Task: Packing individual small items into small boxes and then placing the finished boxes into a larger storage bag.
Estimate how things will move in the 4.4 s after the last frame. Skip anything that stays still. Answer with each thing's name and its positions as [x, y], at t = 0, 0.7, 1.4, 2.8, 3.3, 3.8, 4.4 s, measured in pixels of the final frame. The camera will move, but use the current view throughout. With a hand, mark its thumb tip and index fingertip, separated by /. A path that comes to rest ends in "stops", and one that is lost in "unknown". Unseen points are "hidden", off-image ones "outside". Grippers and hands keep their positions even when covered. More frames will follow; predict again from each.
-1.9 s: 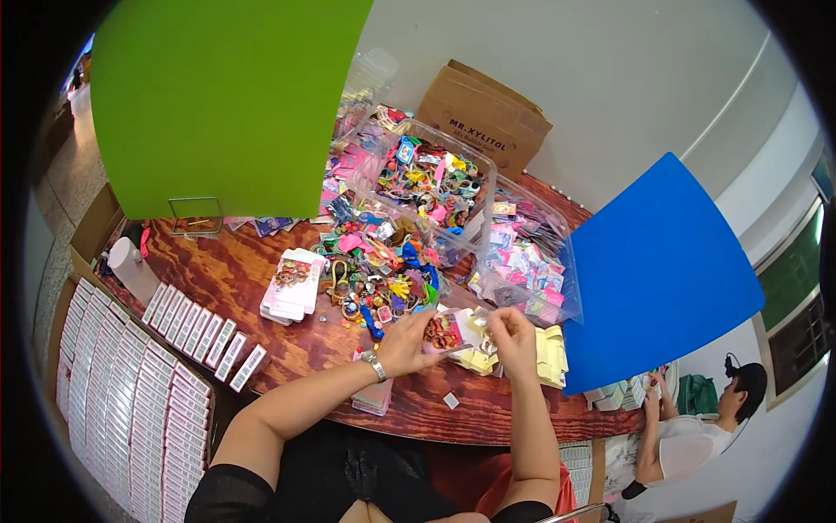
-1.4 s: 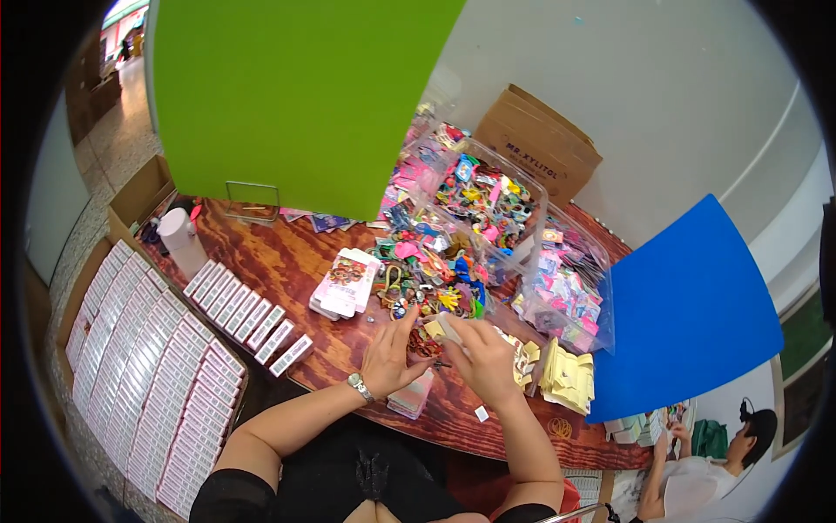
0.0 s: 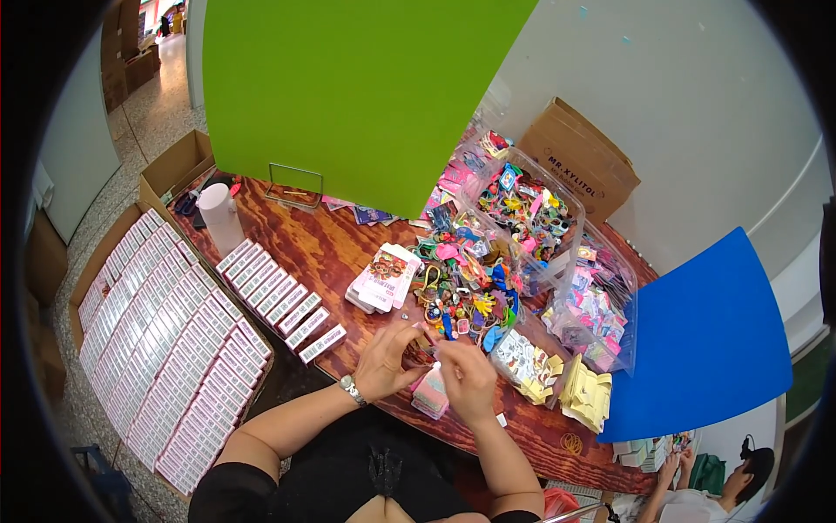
small pink printed box: [421, 350] [417, 347] [416, 342] [352, 340] [343, 337] [339, 325] [360, 343]
row of small pink boxes: [266, 285] [266, 285] [266, 285] [266, 285] [266, 285] [286, 293] [301, 303]
small pink printed box: [299, 314] [299, 314] [299, 314] [299, 314] [299, 314] [310, 310] [323, 322]
left hand: [424, 369]/[421, 331] [421, 369]/[416, 330] [412, 367]/[401, 313] [330, 367]/[330, 350] [241, 276]/[234, 260] [258, 261]/[251, 260] [277, 269]/[265, 258]
right hand: [447, 353]/[447, 341] [438, 351]/[436, 339] [428, 353]/[425, 342] [368, 346]/[371, 316] [343, 361]/[377, 319] [334, 345]/[362, 310] [354, 360]/[385, 322]

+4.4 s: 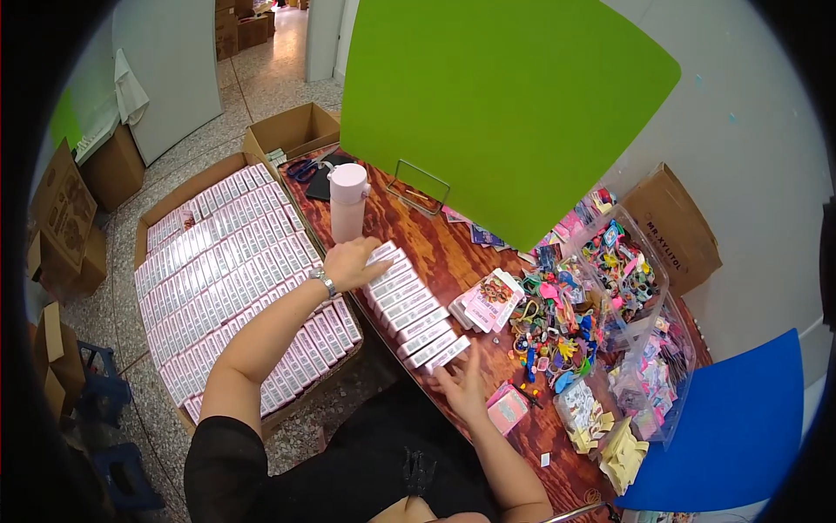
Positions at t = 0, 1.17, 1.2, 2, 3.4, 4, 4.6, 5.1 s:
small pink printed box: [448, 354] [453, 363] [453, 362] [449, 354] [446, 354] [436, 373] [457, 361] [445, 358]
small pink printed box: [422, 326] [421, 333] [420, 332] [475, 316] [459, 364] [468, 373] [477, 381] [457, 367]
left hand: [389, 264]/[377, 249] [428, 383]/[445, 369] [428, 383]/[445, 369] [425, 379]/[441, 364] [430, 397]/[447, 380] [426, 393]/[447, 383] [430, 394]/[449, 375] [367, 268]/[366, 244]
right hand: [438, 368]/[475, 341] [451, 328]/[443, 318] [451, 328]/[443, 319] [502, 333]/[500, 308] [457, 375]/[475, 351] [450, 376]/[447, 353] [468, 394]/[500, 373] [447, 385]/[468, 362]

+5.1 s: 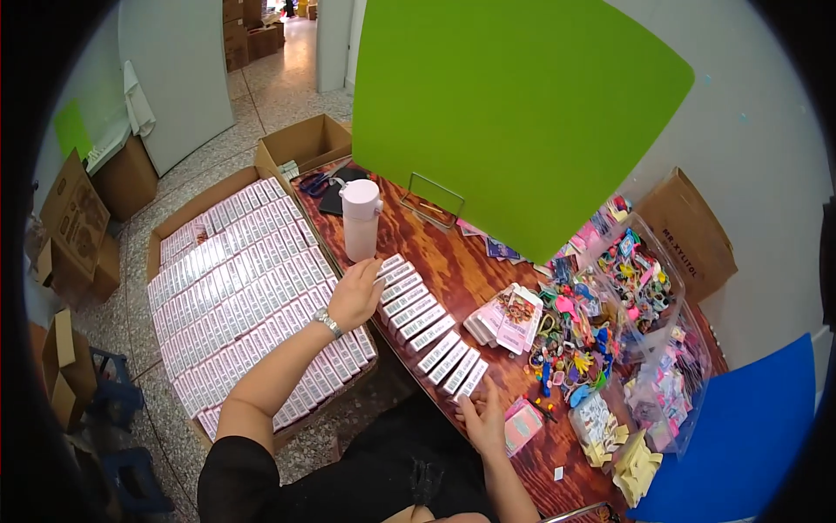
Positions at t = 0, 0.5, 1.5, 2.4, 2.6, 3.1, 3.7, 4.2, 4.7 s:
small pink printed box: [460, 371] [459, 368] [472, 360] [522, 383] [524, 389] [428, 296] [195, 197] [168, 234] [184, 237]
row of small pink boxes: [418, 318] [429, 331] [441, 339] [490, 376] [489, 388] [330, 310] [154, 215] [139, 250] [155, 247]
small pink printed box: [472, 380] [469, 375] [481, 369] [537, 395] [540, 404] [443, 302] [206, 193] [176, 233] [193, 235]
left hand: [381, 282]/[379, 258] [395, 279]/[392, 272] [405, 311]/[394, 285] [409, 338]/[394, 288] [410, 352]/[389, 291] [269, 315]/[243, 262] [130, 255]/[122, 241] [123, 289]/[108, 278] [137, 275]/[126, 267]
right hand: [461, 399]/[483, 375] [452, 390]/[480, 366] [466, 391]/[481, 365] [510, 420]/[546, 389] [512, 425]/[553, 392] [435, 335]/[470, 278] [202, 205]/[204, 179] [173, 237]/[172, 213] [187, 233]/[187, 219]

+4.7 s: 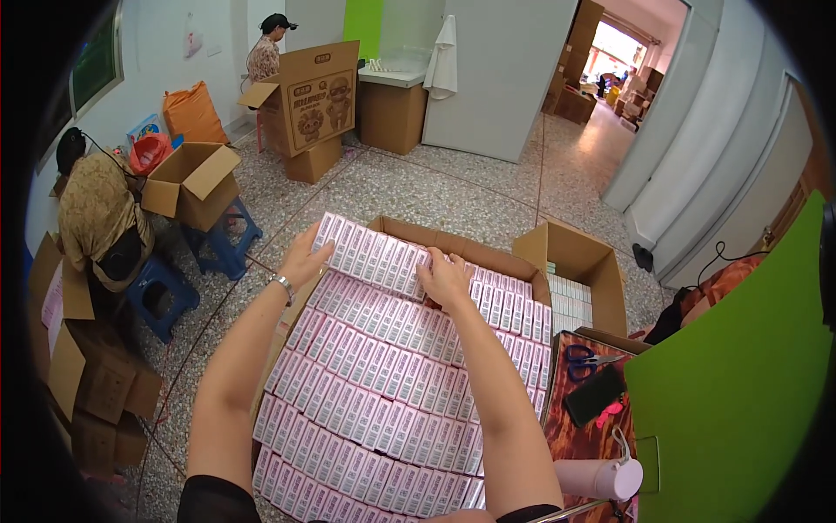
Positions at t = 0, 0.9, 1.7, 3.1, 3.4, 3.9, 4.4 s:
small pink printed box: [413, 272] [418, 279] [445, 288] hidden hidden hidden hidden
row of small pink boxes: [372, 256] [388, 269] [407, 275] [475, 342] stops
left hand: [328, 246]/[323, 223] [362, 250]/[348, 242] [377, 268]/[348, 236] outside outside outside unknown
right hand: [419, 268]/[430, 250] [425, 280]/[427, 257] [448, 294]/[464, 269] outside outside unknown

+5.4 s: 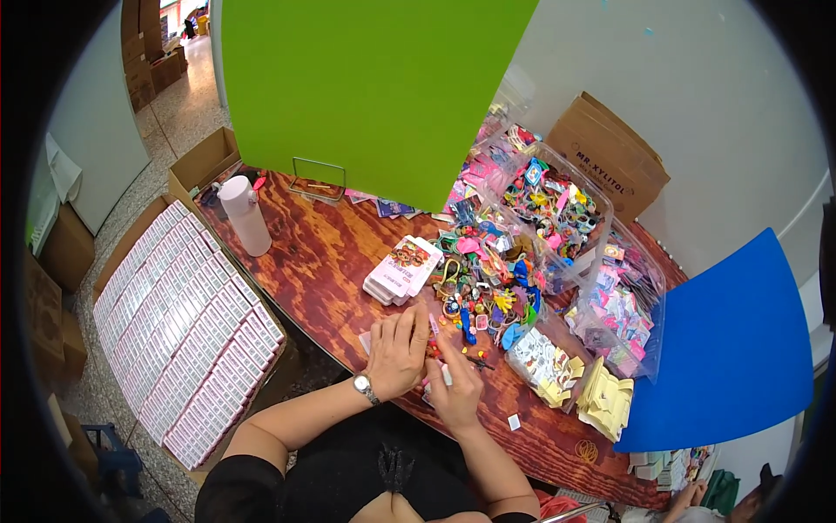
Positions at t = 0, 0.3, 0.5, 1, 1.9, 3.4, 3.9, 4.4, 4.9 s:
small pink printed carton: [426, 346] [434, 337] [423, 337] [418, 344] [421, 347] [427, 363] [442, 385] [429, 363] [422, 354]
pastel printed card: [443, 388] [443, 388] [443, 388] [451, 380] [449, 339] hidden hidden hidden hidden
small thin dark toy: hidden hidden hidden hidden hidden hidden [462, 355] [493, 330] [435, 346]
left hand: [426, 353]/[421, 308] [442, 371]/[416, 310] [434, 371]/[418, 305] [427, 374]/[413, 327] [421, 367]/[413, 328] [422, 385]/[419, 340] [436, 411]/[439, 366] [431, 388]/[422, 344] [429, 376]/[415, 338]
right hand: [439, 355]/[444, 337] [470, 344]/[468, 330] [453, 361]/[461, 346] [469, 368]/[476, 367] [470, 344]/[474, 336] [468, 358]/[468, 355] [457, 359]/[461, 353] [488, 340]/[491, 327] [449, 353]/[459, 347]

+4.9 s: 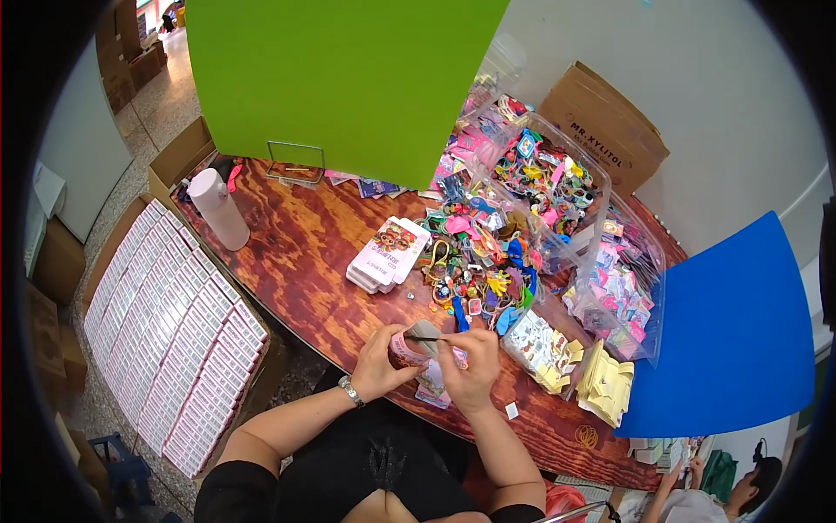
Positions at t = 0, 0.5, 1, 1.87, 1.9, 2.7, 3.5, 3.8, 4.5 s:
small pink printed carton: [413, 345] [412, 348] [414, 353] [388, 358] [387, 359] [386, 360] [380, 338] [383, 336] [390, 334]
left hand: [422, 367]/[405, 329] [413, 370]/[402, 328] [413, 370]/[403, 326] [400, 364]/[380, 332] [399, 365]/[378, 332] [403, 375]/[374, 335] [387, 349]/[366, 309] [391, 348]/[372, 307] [398, 354]/[380, 307]
right hand: [440, 345]/[450, 340] [420, 369]/[425, 353] [427, 379]/[426, 354] [416, 373]/[421, 363] [414, 373]/[420, 364] [396, 377]/[401, 362] [406, 366]/[417, 367] stops

